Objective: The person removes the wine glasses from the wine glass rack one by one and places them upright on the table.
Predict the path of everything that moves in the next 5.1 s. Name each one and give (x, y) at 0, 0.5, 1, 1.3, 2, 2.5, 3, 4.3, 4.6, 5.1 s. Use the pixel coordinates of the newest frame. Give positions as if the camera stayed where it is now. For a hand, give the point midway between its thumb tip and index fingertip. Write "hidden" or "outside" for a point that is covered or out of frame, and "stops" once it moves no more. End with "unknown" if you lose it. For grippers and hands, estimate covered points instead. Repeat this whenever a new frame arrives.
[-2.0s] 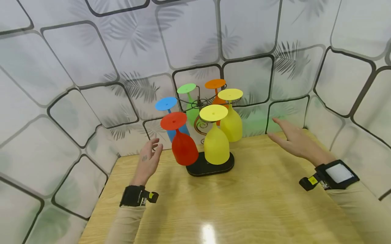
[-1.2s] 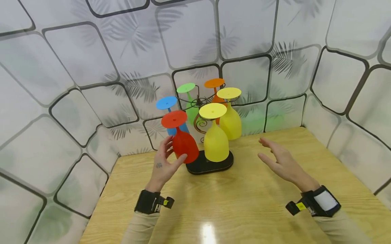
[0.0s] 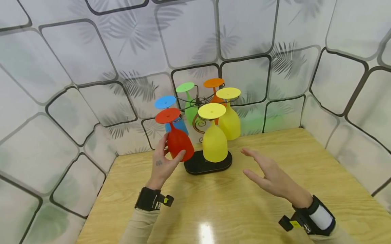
red plastic wine glass: (178, 139) (181, 137) (185, 137) (186, 137) (190, 140) (193, 146) (204, 154) (230, 178) stops
left hand: (177, 141) (181, 138) (184, 138) (185, 138) (188, 143) (192, 148) (202, 156) (223, 174) (222, 174) (221, 170)
right hand: (243, 160) (246, 161) (244, 164) (243, 164) (241, 170) (228, 179) (222, 186) (229, 187) (231, 186) (234, 183)

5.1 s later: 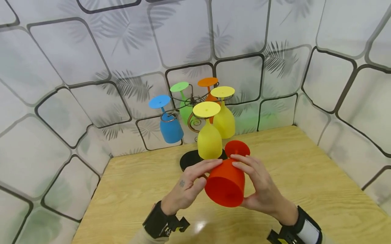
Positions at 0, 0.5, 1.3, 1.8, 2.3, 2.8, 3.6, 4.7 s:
red plastic wine glass: (228, 176) (230, 173) (224, 176) (223, 179) (222, 181) (221, 182) stops
left hand: (216, 169) (222, 174) (219, 170) (218, 173) (217, 173) (215, 172) (199, 148) (206, 142)
right hand: (230, 180) (233, 172) (223, 174) (222, 177) (221, 178) (221, 178) (227, 149) (217, 144)

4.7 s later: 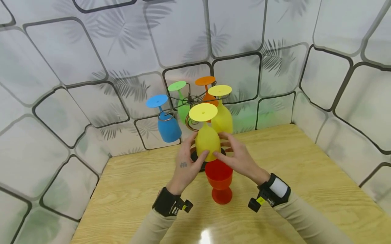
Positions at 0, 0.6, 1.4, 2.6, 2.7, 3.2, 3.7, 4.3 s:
yellow plastic wine glass: (207, 136) (203, 135) (212, 132) (226, 147) (227, 148) (228, 152) (236, 148) (236, 152)
left hand: (204, 141) (200, 140) (208, 135) (220, 143) stops
right hand: (215, 143) (211, 142) (219, 138) (233, 151) (232, 153) (232, 157) (239, 149) (239, 152)

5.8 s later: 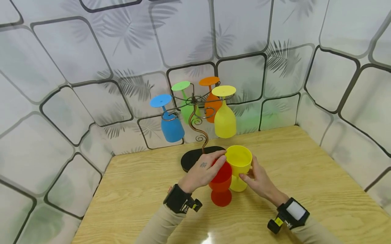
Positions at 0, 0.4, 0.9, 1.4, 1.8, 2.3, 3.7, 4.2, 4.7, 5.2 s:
blue plastic wine glass: (170, 123) (170, 123) (170, 123) (170, 123) (170, 122) (168, 121) (176, 119) (176, 122) (173, 127) (167, 134)
left hand: (228, 155) (227, 157) (213, 149) (170, 130) (171, 120) (168, 120) (176, 119) (175, 121) (172, 126) (165, 133)
right hand: (240, 163) (240, 165) (244, 162) (251, 154) (248, 152) (244, 154) (246, 157) stops

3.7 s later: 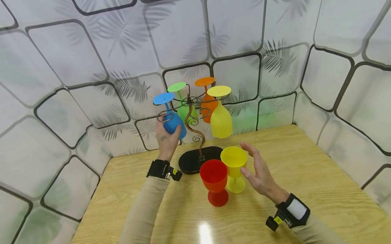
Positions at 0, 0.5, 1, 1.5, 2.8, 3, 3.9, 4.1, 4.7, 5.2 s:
blue plastic wine glass: (172, 119) (173, 122) (169, 127) (163, 135) (195, 147) (203, 149) (220, 154) (224, 158) (236, 155) (245, 147)
left hand: (172, 120) (172, 122) (168, 127) (161, 134) (192, 144) (200, 144) (214, 145) (220, 147) (225, 140) (229, 140)
right hand: (242, 156) (241, 156) (241, 157) (241, 157) (224, 164) (222, 167) (229, 172) (230, 173) (243, 161) (251, 148)

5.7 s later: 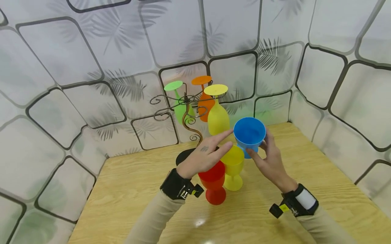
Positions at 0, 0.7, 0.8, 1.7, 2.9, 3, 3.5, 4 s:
blue plastic wine glass: (249, 138) (250, 144) (250, 146) (250, 155) stops
left hand: (233, 137) (235, 141) (236, 143) (239, 152) (227, 139) (224, 136) (212, 119) (211, 116)
right hand: (252, 138) (253, 140) (253, 142) (254, 149) (262, 142) (262, 140) (242, 120) (224, 111)

